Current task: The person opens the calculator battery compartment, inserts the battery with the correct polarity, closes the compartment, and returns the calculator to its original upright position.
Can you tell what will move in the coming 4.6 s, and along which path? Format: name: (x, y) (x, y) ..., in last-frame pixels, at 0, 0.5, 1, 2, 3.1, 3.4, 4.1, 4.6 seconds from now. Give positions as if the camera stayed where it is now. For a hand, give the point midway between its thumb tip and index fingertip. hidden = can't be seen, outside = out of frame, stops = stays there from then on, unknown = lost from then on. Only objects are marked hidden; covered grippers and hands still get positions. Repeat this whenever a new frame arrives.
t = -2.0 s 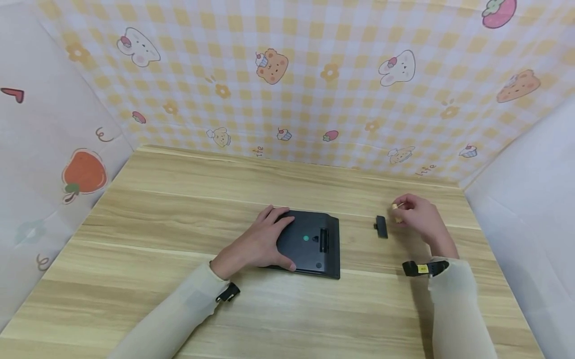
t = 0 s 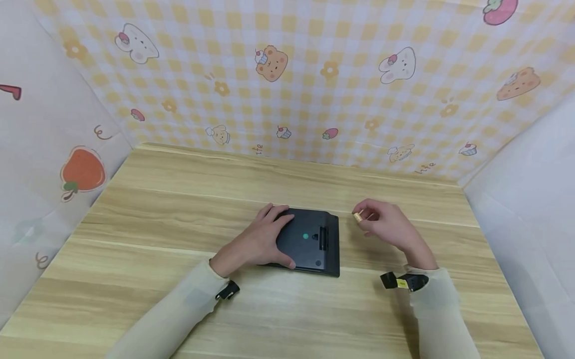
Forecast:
yellow battery: (358, 217) (346, 221) (336, 227) (328, 235) (324, 234) stops
right hand: (354, 219) (345, 223) (336, 227) (323, 236) (319, 233) (319, 228) (320, 230) (322, 231)

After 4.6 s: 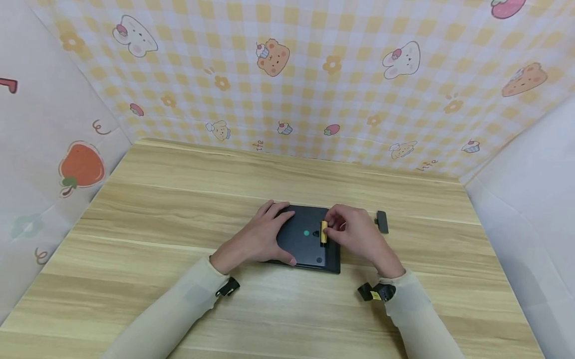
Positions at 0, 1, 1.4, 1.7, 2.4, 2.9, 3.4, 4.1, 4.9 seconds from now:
right hand: (323, 229) (323, 249) (322, 249) (323, 249) (323, 250) (322, 248) (322, 247) (345, 229) (376, 221)

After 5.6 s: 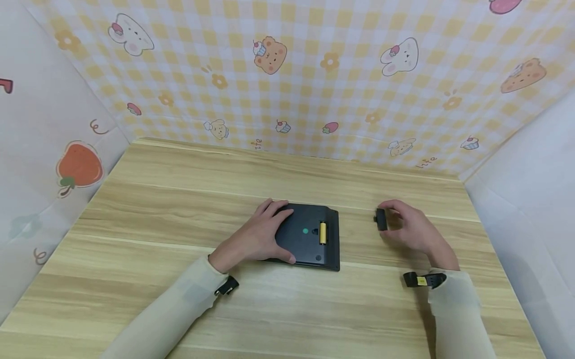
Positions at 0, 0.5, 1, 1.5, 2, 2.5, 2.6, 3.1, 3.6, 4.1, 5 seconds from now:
black battery cover: (381, 219) (381, 219) (378, 219) (371, 221) (362, 222) (349, 225) (347, 226) (334, 229) (327, 230) stops
right hand: (379, 222) (378, 221) (374, 222) (368, 224) (359, 226) (346, 228) (344, 229) (330, 233) (321, 235) stops

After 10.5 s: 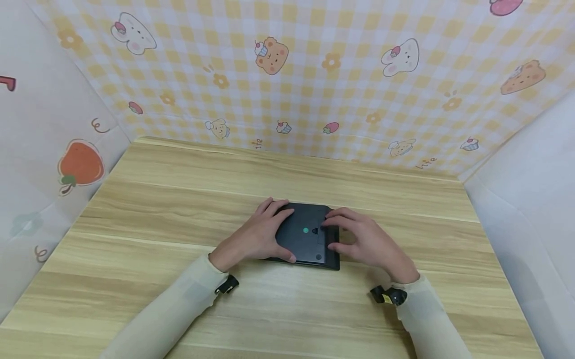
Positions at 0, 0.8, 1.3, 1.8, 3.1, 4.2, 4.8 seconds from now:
black calculator: (303, 234) (303, 234) (303, 235) (304, 235) (311, 222) (312, 217) (313, 215)
left hand: (291, 234) (287, 245) (286, 244) (286, 244) (281, 232) stops
right hand: (323, 237) (327, 244) (326, 244) (326, 243) (345, 216) (347, 212) (356, 206)

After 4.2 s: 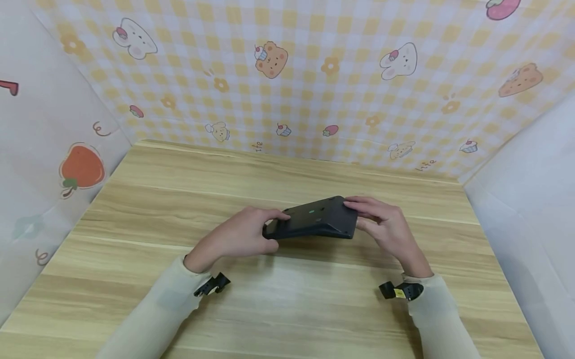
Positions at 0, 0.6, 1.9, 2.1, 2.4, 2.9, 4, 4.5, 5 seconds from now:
left hand: (278, 232) (279, 231) (276, 225) (275, 226) (273, 233) (272, 248) (274, 255) stops
right hand: (346, 214) (355, 208) (359, 203) (357, 202) (352, 204) (346, 204) (336, 216) (334, 217) (331, 223)

